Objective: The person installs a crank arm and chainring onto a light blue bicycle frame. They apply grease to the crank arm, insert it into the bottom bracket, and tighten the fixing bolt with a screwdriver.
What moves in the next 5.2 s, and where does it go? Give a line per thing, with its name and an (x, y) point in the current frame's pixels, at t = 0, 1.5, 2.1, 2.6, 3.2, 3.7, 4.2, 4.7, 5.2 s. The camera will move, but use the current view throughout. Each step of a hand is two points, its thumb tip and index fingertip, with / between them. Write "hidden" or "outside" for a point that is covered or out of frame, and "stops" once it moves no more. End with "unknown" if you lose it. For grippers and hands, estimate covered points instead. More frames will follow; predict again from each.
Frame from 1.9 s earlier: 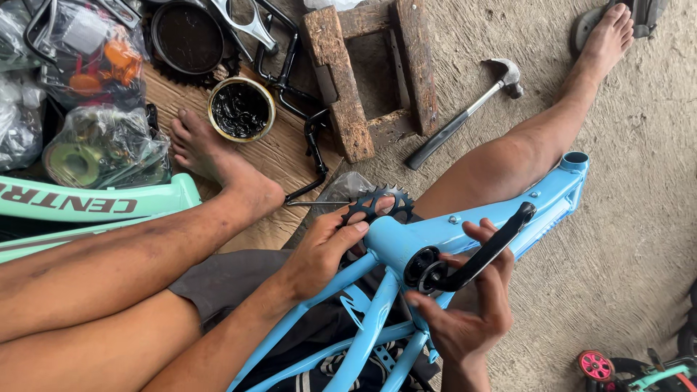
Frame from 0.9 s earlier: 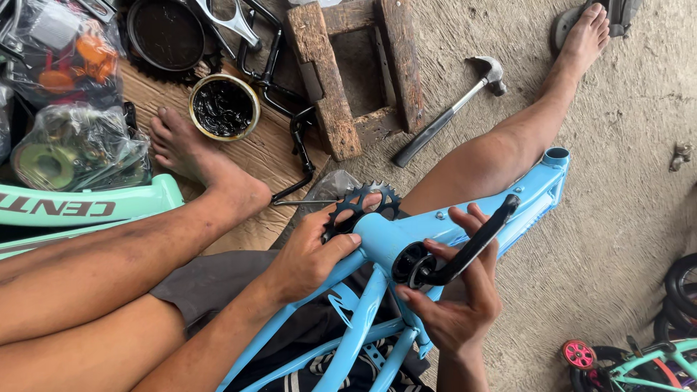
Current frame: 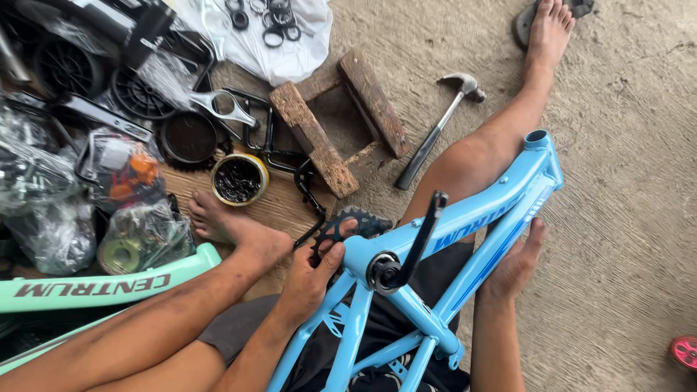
light blue bicycle frame: (441, 234) (406, 118) (398, 125) (401, 125) (396, 130) stops
black crank arm with chainring: (417, 246) (333, 135) (328, 134) (336, 125) (338, 127) (340, 129) (338, 127) stops
black threaded bearing ring: (384, 274) (328, 165) (326, 166) (334, 157) stops
left hand: (343, 249)/(355, 227) (312, 147)/(322, 147) (312, 151)/(308, 149) (345, 172)/(338, 137) (350, 171)/(330, 140) (348, 172)/(330, 142) (351, 170)/(328, 141) stops
right hand: (544, 232)/(524, 209) (445, 127)/(447, 120) (436, 134)/(439, 124) (435, 137)/(439, 124) (437, 138)/(443, 123) stops

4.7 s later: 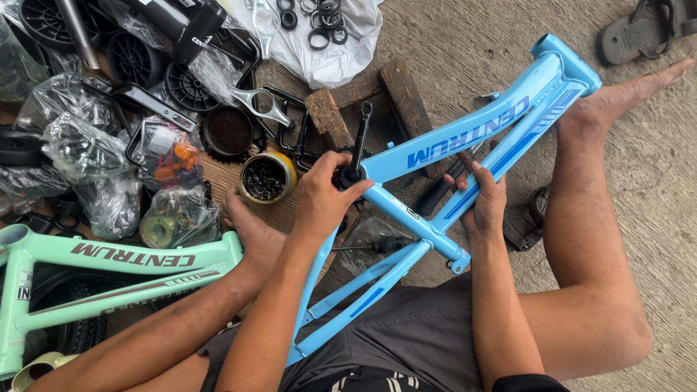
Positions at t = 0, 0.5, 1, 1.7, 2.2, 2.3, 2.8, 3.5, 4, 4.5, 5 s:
black crank arm with chainring: (360, 142) (364, 140) (360, 140) (363, 140) (363, 141) (365, 141) (362, 141) (360, 140) (360, 140) (345, 140) (349, 140)

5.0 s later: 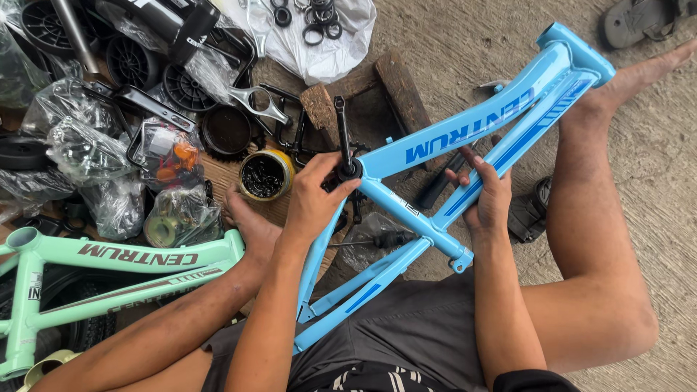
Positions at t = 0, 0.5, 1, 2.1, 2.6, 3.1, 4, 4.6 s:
light blue bicycle frame: (429, 146) (430, 144) (429, 145) (445, 126) (444, 123) (443, 122) (444, 129) (443, 131)
black crank arm with chainring: (344, 134) (338, 135) (337, 135) (351, 121) (356, 116) (353, 111) (352, 127) (357, 124)
black threaded bearing ring: (348, 170) (348, 170) (347, 170) (354, 156) (358, 151) (359, 145) (351, 162) (356, 155)
left hand: (363, 180)/(344, 155) (364, 181)/(340, 155) (362, 178)/(342, 155) (373, 165)/(347, 140) (375, 161)/(349, 138) (376, 159)/(351, 136) (362, 181)/(347, 151) (373, 166)/(359, 137)
right hand: (478, 160)/(496, 139) (478, 161)/(496, 138) (478, 160)/(495, 139) (488, 142)/(500, 119) (486, 134)/(501, 111) (484, 134)/(501, 109) (488, 143)/(494, 126) (487, 144)/(492, 127)

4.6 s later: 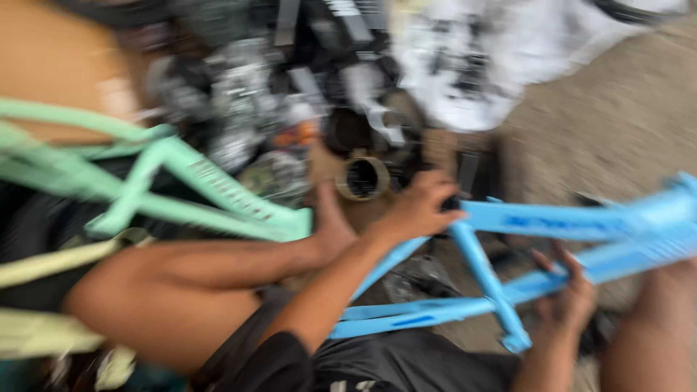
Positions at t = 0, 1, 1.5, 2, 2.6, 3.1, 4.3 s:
light blue bicycle frame: (528, 223) (528, 219) (526, 227) (526, 227) (521, 227) (524, 229) (546, 233)
black crank arm with chainring: (465, 180) (463, 175) (460, 180) (456, 181) (459, 198) (469, 207) (518, 221)
black threaded bearing ring: (451, 205) (452, 205) (451, 213) (449, 214) (441, 218) (459, 219) (491, 237)
left hand: (463, 221)/(460, 192) (456, 222)/(466, 192) (452, 226)/(457, 198) (453, 228)/(455, 202) (464, 210)/(466, 180) (502, 187)/(499, 178) (543, 193)/(555, 198)
right hand: (569, 254)/(578, 242) (570, 255)/(588, 244) (569, 265)/(586, 252) (568, 264)/(585, 253) (563, 262)/(577, 251) (559, 257)/(559, 255) (479, 233)/(503, 240)

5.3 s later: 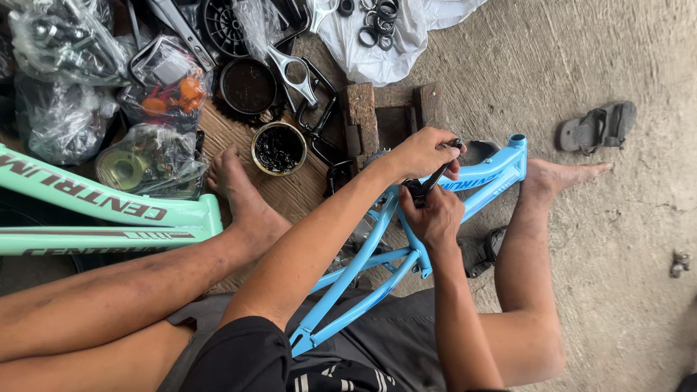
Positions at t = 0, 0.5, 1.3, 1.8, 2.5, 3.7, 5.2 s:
black crank arm with chainring: (435, 177) (432, 193) stops
black threaded bearing ring: (414, 193) (413, 206) (411, 209) (408, 204) stops
left hand: (459, 149)/(465, 152) (457, 168)/(462, 169) (456, 171)/(464, 173) stops
right hand: (402, 190)/(419, 196) (405, 193)/(412, 215) (402, 196)/(409, 211) (398, 206)/(413, 204) (394, 211)/(418, 203) stops

